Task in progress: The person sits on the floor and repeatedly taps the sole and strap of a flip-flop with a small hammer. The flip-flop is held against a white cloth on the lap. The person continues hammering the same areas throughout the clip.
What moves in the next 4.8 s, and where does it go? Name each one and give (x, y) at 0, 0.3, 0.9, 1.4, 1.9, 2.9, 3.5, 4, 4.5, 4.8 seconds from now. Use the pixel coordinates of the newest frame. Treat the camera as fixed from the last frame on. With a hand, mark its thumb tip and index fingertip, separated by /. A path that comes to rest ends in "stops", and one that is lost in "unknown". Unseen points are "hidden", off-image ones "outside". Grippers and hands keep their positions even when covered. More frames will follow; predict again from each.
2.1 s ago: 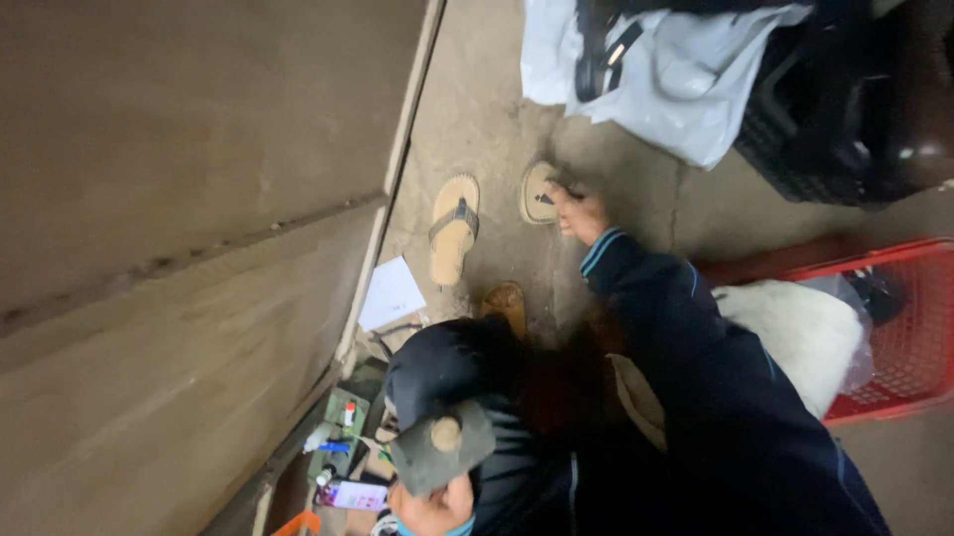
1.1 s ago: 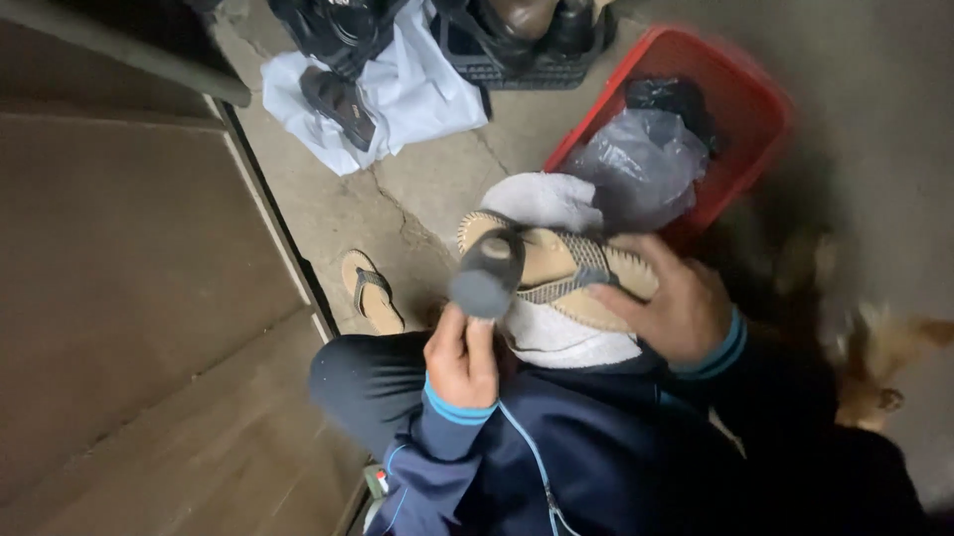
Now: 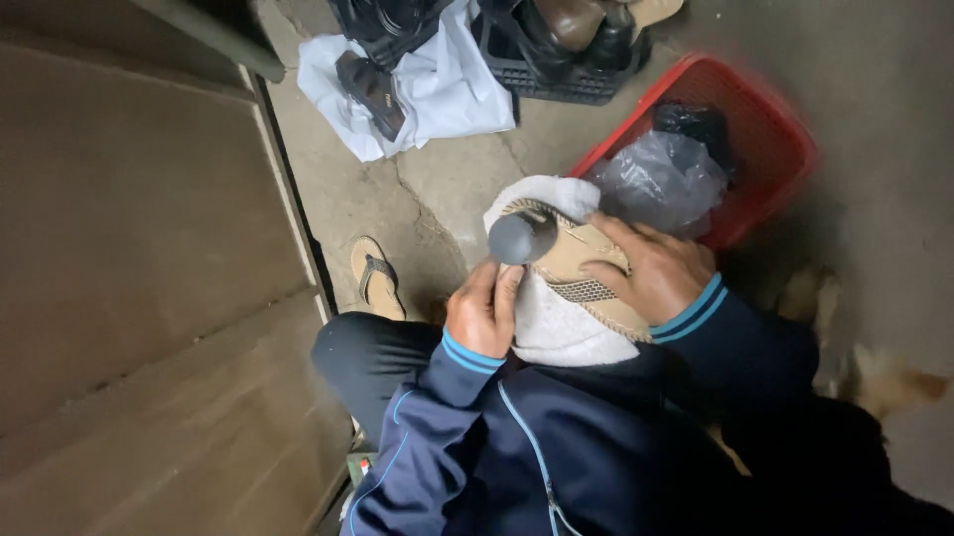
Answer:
small dark-headed hammer: (519, 244) (525, 242) (489, 214) (479, 242) (477, 240) (501, 251) (501, 245) (494, 246) (476, 248) (479, 263)
tan flip-flop with patterned strap: (584, 268) (586, 269) (573, 265) (566, 256) (567, 247) (568, 235) (553, 196) (561, 156) (570, 153) (594, 162)
left hand: (507, 275)/(508, 276) (518, 272)/(509, 257) (483, 244)/(483, 251) (481, 271)/(481, 287) (476, 272)/(477, 272) (501, 277)/(493, 289) (500, 268)/(491, 268) (499, 275)/(496, 275) (485, 277)/(480, 293) (486, 287)/(484, 295)
right hand: (592, 268)/(592, 211) (592, 272)/(599, 216) (585, 273)/(596, 215) (577, 254)/(596, 203) (564, 270)/(574, 189) (550, 225)/(565, 206) (543, 190)/(570, 171) (552, 155)/(569, 148) (564, 156)/(571, 145) (590, 158)/(600, 137)

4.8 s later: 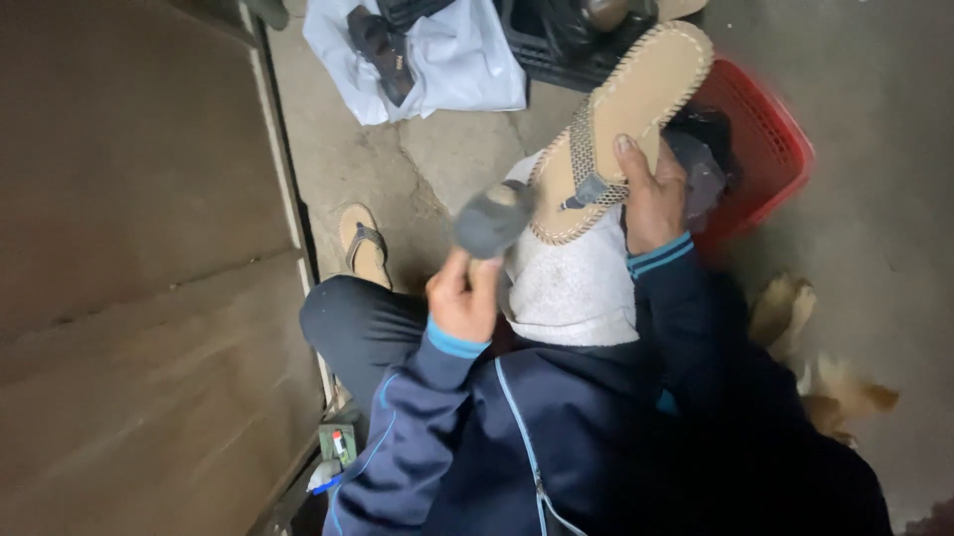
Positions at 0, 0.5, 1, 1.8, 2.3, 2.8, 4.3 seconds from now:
small dark-headed hammer: (490, 228) (507, 238) (518, 234) (489, 235) (512, 234) (481, 230) (467, 197)
tan flip-flop with patterned strap: (617, 134) (626, 144) (624, 154) (619, 194) (623, 201) (594, 243) (543, 196)
left hand: (495, 253)/(491, 261) (505, 264)/(502, 269) (511, 262)/(499, 242) (499, 265)/(490, 283) (510, 260)/(504, 256) (476, 260)/(472, 272) (470, 227)/(469, 224)
right hand: (616, 128)/(625, 111) (637, 149)/(647, 129) (678, 110)/(682, 103) (665, 195)/(660, 193) (561, 268)/(567, 173) (548, 228)/(567, 155) (527, 158)/(555, 133)

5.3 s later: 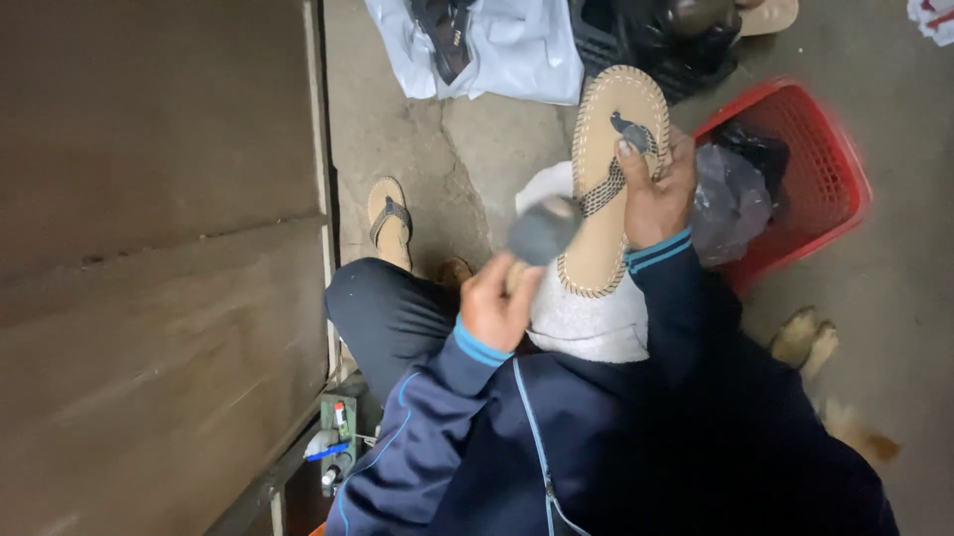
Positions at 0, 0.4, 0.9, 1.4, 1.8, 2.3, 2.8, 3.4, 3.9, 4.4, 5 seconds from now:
small dark-headed hammer: (541, 237) (534, 218) (547, 231) (537, 244) (555, 261) (551, 251) (539, 248) (549, 258) (543, 242) (560, 247) (533, 236)
tan flip-flop with patterned strap: (611, 182) (610, 178) (614, 169) (647, 155) (650, 155) (668, 160) (662, 162) (640, 181) (614, 208) (608, 212) (605, 229)
left hand: (539, 268)/(530, 252) (529, 249)/(523, 263) (536, 257)/(527, 258) (537, 273)/(530, 278) (549, 289)/(543, 281) (541, 274)/(536, 279) (540, 277)/(535, 286) (547, 282)/(536, 287) (533, 275)/(522, 297) (548, 272)/(545, 263) (530, 271)/(522, 275)
right hand: (623, 139)/(652, 124) (613, 149)/(633, 135) (614, 140)/(641, 120) (657, 130)/(693, 106) (666, 137)/(695, 118) (661, 173)/(682, 163) (650, 186)/(668, 175) (737, 141)/(729, 132) (682, 177)/(689, 167) (677, 185)/(685, 177) (598, 276)/(584, 178)

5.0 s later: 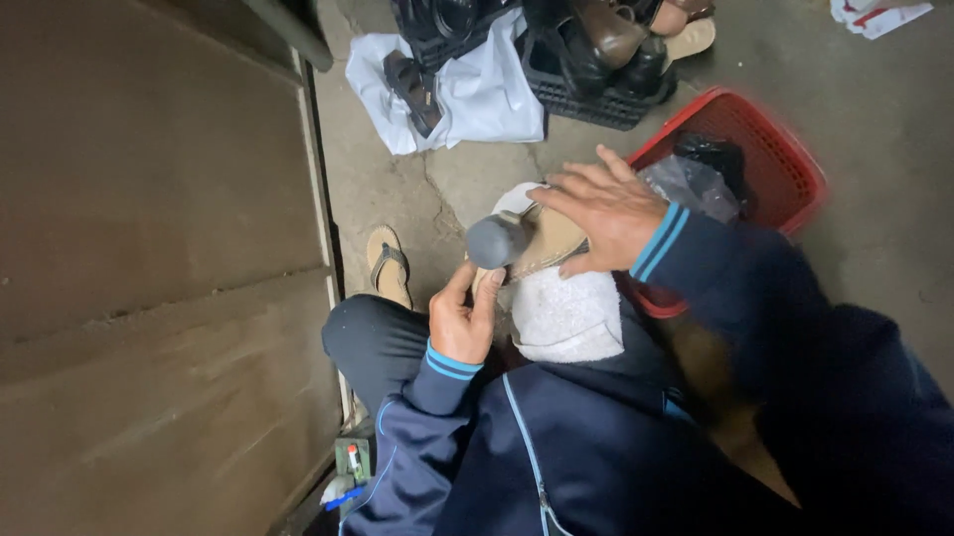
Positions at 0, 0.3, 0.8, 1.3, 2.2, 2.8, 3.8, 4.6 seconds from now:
small dark-headed hammer: (495, 247) (486, 252) (491, 267) (500, 262) (497, 245) (492, 245) (464, 225) (453, 245)
tan flip-flop with patterned strap: (559, 232) (550, 238) (565, 260) (572, 261) (577, 266) (573, 260) (534, 239) (518, 250)
left hand: (496, 278)/(492, 284) (487, 282)/(483, 299) (492, 285)/(488, 303) (498, 282)/(494, 282) (500, 266)/(495, 276) (495, 267)/(492, 277) (456, 247)/(444, 231) (459, 266)/(462, 280)
right hand: (560, 276)/(533, 191) (567, 273)/(560, 205) (573, 266)/(575, 228) (578, 248)/(599, 226) (575, 250)/(580, 235) (570, 249)/(582, 230) (542, 240)/(542, 220) (520, 246)/(528, 222)

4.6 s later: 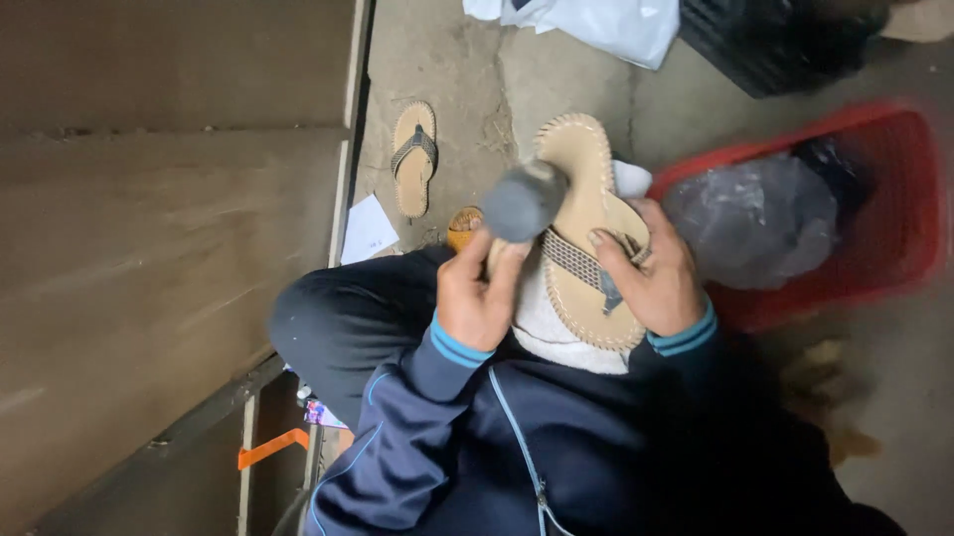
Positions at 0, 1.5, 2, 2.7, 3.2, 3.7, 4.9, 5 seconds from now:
small dark-headed hammer: (520, 211) (487, 177) (546, 226) (538, 213) (544, 230) (564, 263) (554, 269) (563, 262)
tan flip-flop with patterned strap: (589, 235) (592, 240) (615, 223) (639, 172) (654, 164) (690, 178) (711, 185) (714, 178)
left hand: (517, 241)/(514, 256) (512, 213)/(456, 130) (550, 250)/(525, 188) (545, 241)/(520, 180) (546, 264)/(533, 224) (559, 290)/(544, 269) (549, 291)/(536, 232) (555, 287)/(549, 239)
right hand: (594, 234)/(615, 205) (605, 266)/(610, 250) (621, 238)/(664, 179) (640, 204)/(666, 164) (653, 189)/(690, 147) (660, 192)/(717, 167) (681, 182)/(726, 163) (704, 222)/(738, 195)

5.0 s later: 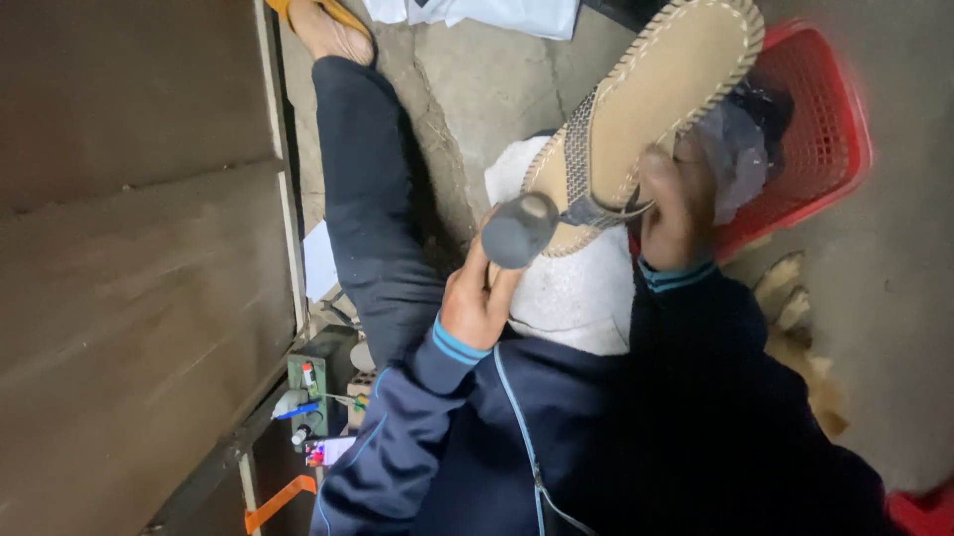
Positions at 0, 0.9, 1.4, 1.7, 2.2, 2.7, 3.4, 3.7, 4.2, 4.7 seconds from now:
small dark-headed hammer: (519, 238) (491, 273) (510, 302) (516, 283) (456, 216) (486, 259) (432, 184) (468, 188) (503, 198) (483, 193)
tan flip-flop with patterned strap: (641, 122) (500, 154) (500, 158) (501, 187) (512, 236) (522, 278) (497, 212) (492, 199) (572, 211) (582, 216)
left hand: (517, 265)/(499, 219) (486, 302)/(463, 252) (498, 312)/(482, 258) (500, 289)/(477, 233) (477, 255)/(436, 203) (493, 278)/(440, 222) (469, 229)/(393, 179) (505, 220)/(434, 155) (536, 251)/(481, 196) (503, 228)/(465, 180)
right hand: (642, 167)/(667, 134) (553, 87)/(462, 129) (543, 102)/(454, 145) (522, 127)/(465, 149) (518, 163)/(468, 156) (527, 154)/(479, 138) (554, 163)/(507, 107) (583, 175)/(557, 67) (618, 234)/(636, 193) (623, 247)/(624, 236)

